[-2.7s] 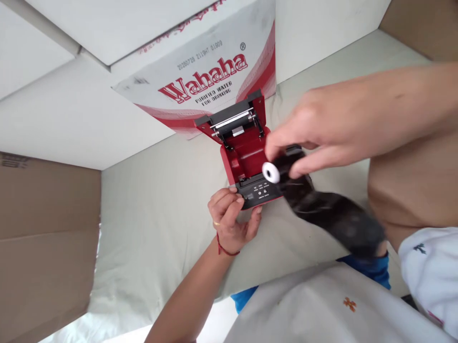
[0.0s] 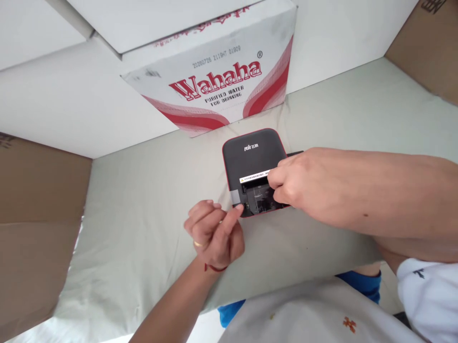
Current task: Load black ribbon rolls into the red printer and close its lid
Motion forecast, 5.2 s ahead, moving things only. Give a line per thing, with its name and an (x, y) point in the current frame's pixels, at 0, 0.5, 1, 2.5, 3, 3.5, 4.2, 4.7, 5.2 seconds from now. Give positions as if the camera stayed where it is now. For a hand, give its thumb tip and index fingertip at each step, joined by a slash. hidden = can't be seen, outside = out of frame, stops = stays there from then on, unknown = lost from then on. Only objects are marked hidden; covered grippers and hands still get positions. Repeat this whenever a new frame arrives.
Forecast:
black ribbon roll with long smooth tail: hidden hidden (252, 166) (308, 144) (313, 145) stops
black ribbon roll with crumpled tail: (295, 154) (295, 154) (295, 154) (295, 154) (301, 158) (265, 177) (254, 161) (256, 167) (256, 167)
left hand: (235, 217)/(250, 207) (222, 198)/(237, 199) (225, 201)/(236, 199) (245, 218)/(260, 214) (254, 214)/(262, 209) (255, 218)/(256, 216) (253, 216)/(270, 206) (258, 210)/(279, 203) (256, 211)/(280, 205)

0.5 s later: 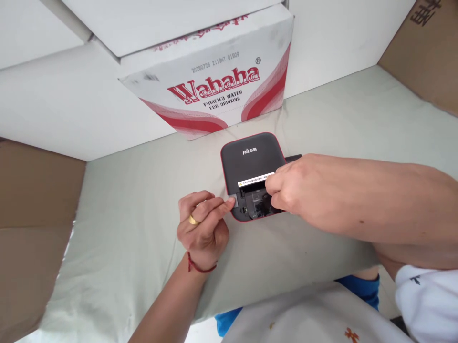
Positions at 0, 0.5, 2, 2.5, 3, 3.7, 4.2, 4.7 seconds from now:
black ribbon roll with long smooth tail: hidden (251, 170) (307, 149) (312, 150) stops
black ribbon roll with crumpled tail: (293, 158) (293, 158) (293, 158) (300, 163) (264, 182) (254, 165) (256, 172) (256, 172)
left hand: (221, 202)/(236, 204) (224, 205)/(235, 204) (244, 223)/(259, 219) (253, 219)/(261, 214) (254, 223)/(256, 222) (252, 221)/(269, 211) (257, 215)/(278, 208) (256, 216)/(280, 210)

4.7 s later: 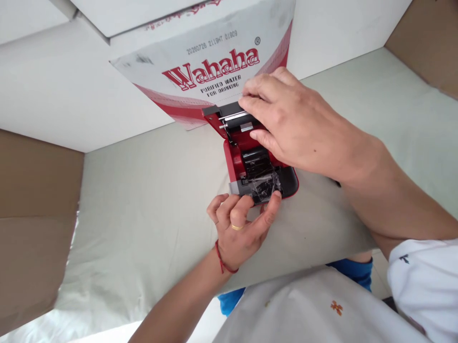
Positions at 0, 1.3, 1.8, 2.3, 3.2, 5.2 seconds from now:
black ribbon roll with long smooth tail: (313, 136) (313, 136) (313, 136) (313, 136) (313, 136) (265, 162)
black ribbon roll with crumpled tail: (255, 159) (255, 159) (255, 159) (255, 159) (254, 162) (314, 193)
left hand: (256, 203)/(279, 196) (226, 201)/(240, 191) (228, 186)/(237, 193) (229, 187)/(237, 196) (255, 207)/(246, 233) (250, 210)/(250, 206)

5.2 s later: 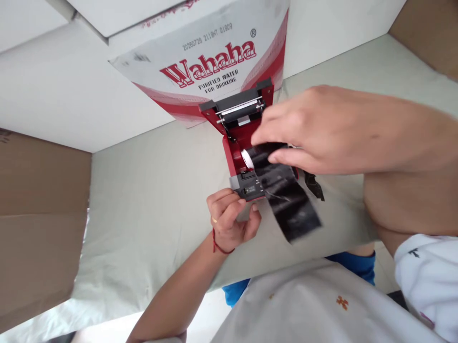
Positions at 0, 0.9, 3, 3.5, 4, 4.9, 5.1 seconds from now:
black ribbon roll with long smooth tail: (262, 155) (249, 145) (245, 152) (251, 157) stops
left hand: (249, 204)/(247, 198) (246, 202)/(260, 195) (251, 205)/(260, 194) (247, 203)/(259, 194) (247, 202)/(259, 193) (246, 202)/(258, 194) (244, 205)/(255, 198)
right hand: (273, 155)/(264, 150) (260, 141)/(255, 145) (251, 150)/(250, 149) (251, 107)/(232, 90) (287, 148)/(287, 164) (271, 158)/(280, 170) (272, 191)/(283, 195)

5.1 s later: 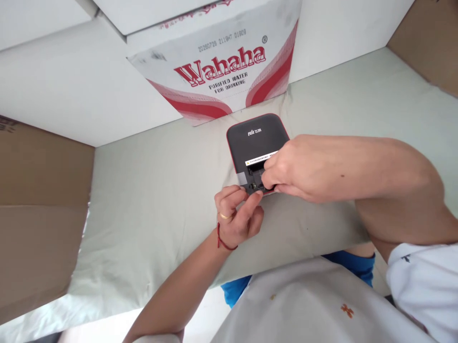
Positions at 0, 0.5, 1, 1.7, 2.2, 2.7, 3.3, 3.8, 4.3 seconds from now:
black ribbon roll with long smooth tail: (258, 154) (258, 154) (258, 154) (258, 150) (266, 148) (336, 163) stops
black ribbon roll with crumpled tail: (319, 179) (319, 179) (319, 179) (319, 179) (319, 179) (319, 179) (300, 154) (328, 124) (268, 151)
left hand: (250, 201)/(263, 193) (241, 176)/(226, 148) (244, 177)/(224, 145) (240, 176)/(232, 154) (241, 177)/(234, 154) (239, 176)/(234, 157) (238, 176)/(233, 158) (238, 177)/(234, 158) (237, 172)/(235, 159)
right hand: (279, 187)/(289, 191) (281, 186)/(288, 191) (280, 157)/(285, 163) (267, 145)/(262, 148) (277, 149)/(277, 145) (303, 133)/(303, 125) (301, 172)/(292, 165) (321, 133)/(308, 115) (276, 152)/(270, 154)

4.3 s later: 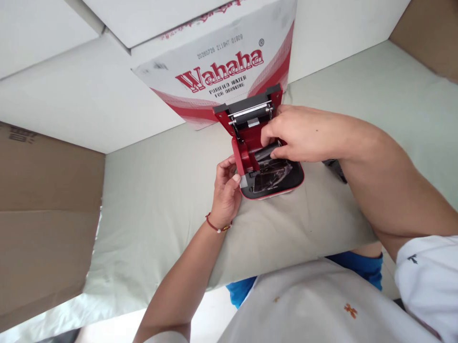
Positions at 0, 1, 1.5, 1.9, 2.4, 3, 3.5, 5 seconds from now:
black ribbon roll with crumpled tail: (268, 152) (261, 152) (261, 152) hidden hidden hidden hidden (305, 145)
left hand: (238, 174)/(236, 161) (264, 196)/(270, 177) (272, 207)/(290, 180) (277, 215)/(284, 183) (279, 212)/(282, 183) (241, 184)/(221, 153) (244, 180)/(221, 147) (260, 197)/(254, 190)
right hand: (277, 153)/(270, 155) (279, 78)/(265, 73) (261, 119)/(250, 117) (270, 154)/(277, 165) (285, 153)/(286, 166) unknown

